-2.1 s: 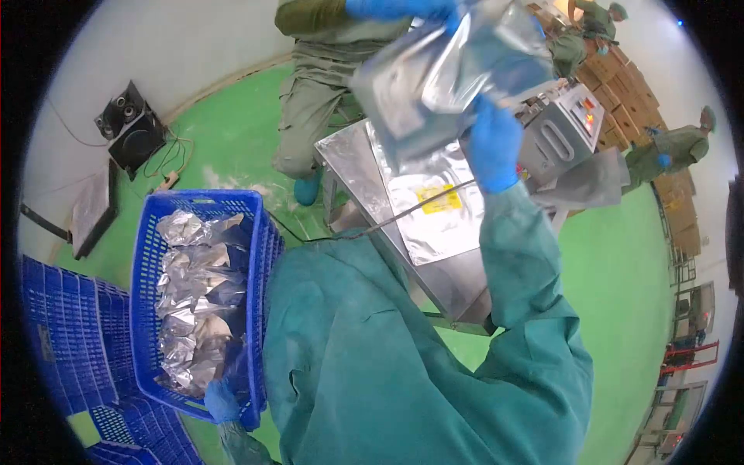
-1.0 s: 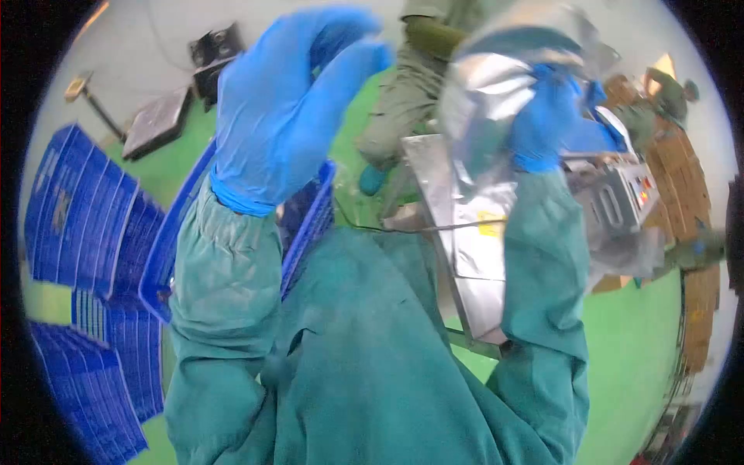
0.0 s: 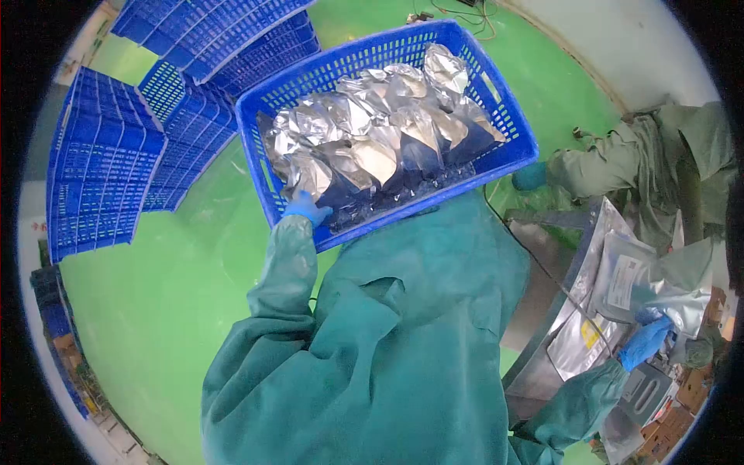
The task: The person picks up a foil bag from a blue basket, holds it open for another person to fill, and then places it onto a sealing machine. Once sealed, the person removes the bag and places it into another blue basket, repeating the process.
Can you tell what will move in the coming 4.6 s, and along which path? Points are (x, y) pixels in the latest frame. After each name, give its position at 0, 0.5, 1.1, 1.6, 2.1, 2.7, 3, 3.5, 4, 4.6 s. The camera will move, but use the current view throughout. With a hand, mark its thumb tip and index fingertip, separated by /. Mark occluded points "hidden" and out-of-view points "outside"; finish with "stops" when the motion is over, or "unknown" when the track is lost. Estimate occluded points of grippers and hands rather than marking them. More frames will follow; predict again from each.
silver foil bag: (314, 181) (325, 171) (665, 278) (706, 321) (655, 275) (673, 287) (671, 297) hidden hidden hidden
silver foil bag: hidden hidden hidden hidden (293, 160) (293, 160) (310, 166) (511, 171) (699, 319) (657, 270)
left hand: (320, 207)/(308, 194) (320, 169)/(317, 170) (711, 255)/(688, 245) (578, 217)/(582, 194) (316, 187)/(303, 175) (310, 192)/(302, 186) (322, 143)/(306, 149) (665, 170)/(619, 166) (722, 310)/(724, 294) (324, 183)/(318, 171)
right hand: (667, 318)/(658, 315) (659, 329)/(659, 323) (587, 287)/(641, 251) unknown

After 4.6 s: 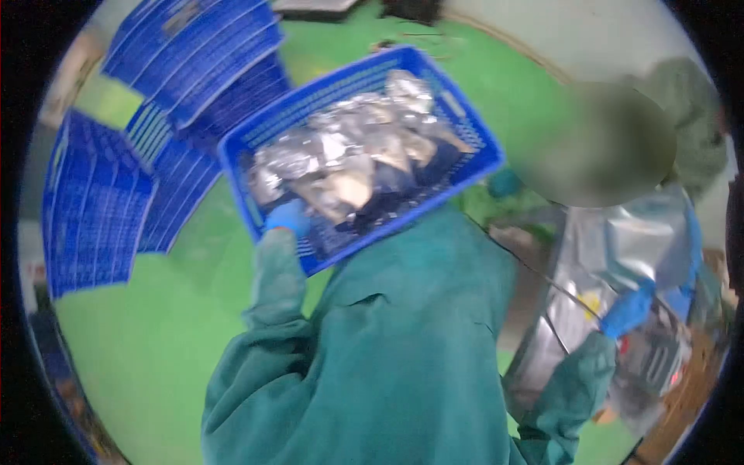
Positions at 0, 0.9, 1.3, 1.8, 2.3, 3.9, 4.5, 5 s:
silver foil bag: (637, 238) (644, 254) (661, 264) (711, 258) hidden hidden hidden hidden
silver foil bag: (323, 200) (323, 200) (325, 198) (410, 176) (643, 200) (662, 253) (696, 270) hidden
silver foil bag: (355, 192) (355, 192) (355, 192) (355, 192) (355, 192) (349, 187) (409, 122) (547, 146)
left hand: (307, 213)/(300, 202) (339, 203)/(330, 206) (341, 208)/(325, 206) (407, 139)/(380, 144) (670, 302)/(696, 257) (344, 194)/(330, 197) (410, 116)/(371, 134) (543, 47)/(521, 21)
right hand: (635, 282)/(644, 280) (649, 283)/(645, 280) (650, 287)/(650, 285) (528, 266)/(558, 223) (668, 205)/(664, 178) (654, 299)/(652, 296) (471, 219)/(479, 198) (614, 187)/(614, 180)

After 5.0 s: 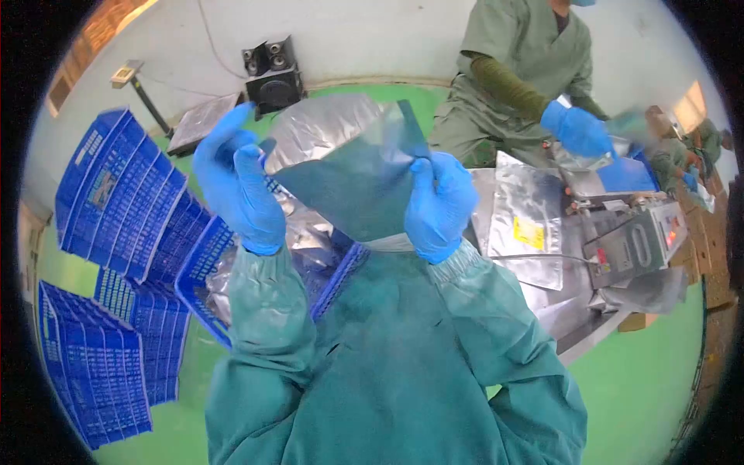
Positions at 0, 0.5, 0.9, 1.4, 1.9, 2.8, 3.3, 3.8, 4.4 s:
silver foil bag: (355, 174) (551, 148) (595, 150) (540, 182) (579, 121) hidden hidden hidden hidden
silver foil bag: hidden hidden hidden (292, 257) (290, 269) (265, 226) (473, 188) (568, 175) (533, 175)
left hand: (259, 147)/(259, 129) (486, 120)/(493, 118) (543, 82)/(542, 86) (439, 135)/(439, 141) (290, 258)/(273, 267) (351, 192)/(343, 191) (396, 188)/(390, 185) (448, 109)/(446, 126) (298, 265)/(293, 246)
right hand: (419, 162)/(415, 157) (609, 145)/(596, 141) (634, 200)/(628, 192) (583, 221)/(581, 219) (594, 219)/(596, 211) (340, 229)/(347, 195) (520, 187)/(513, 185) (607, 183)/(594, 178) (566, 192)/(563, 193)

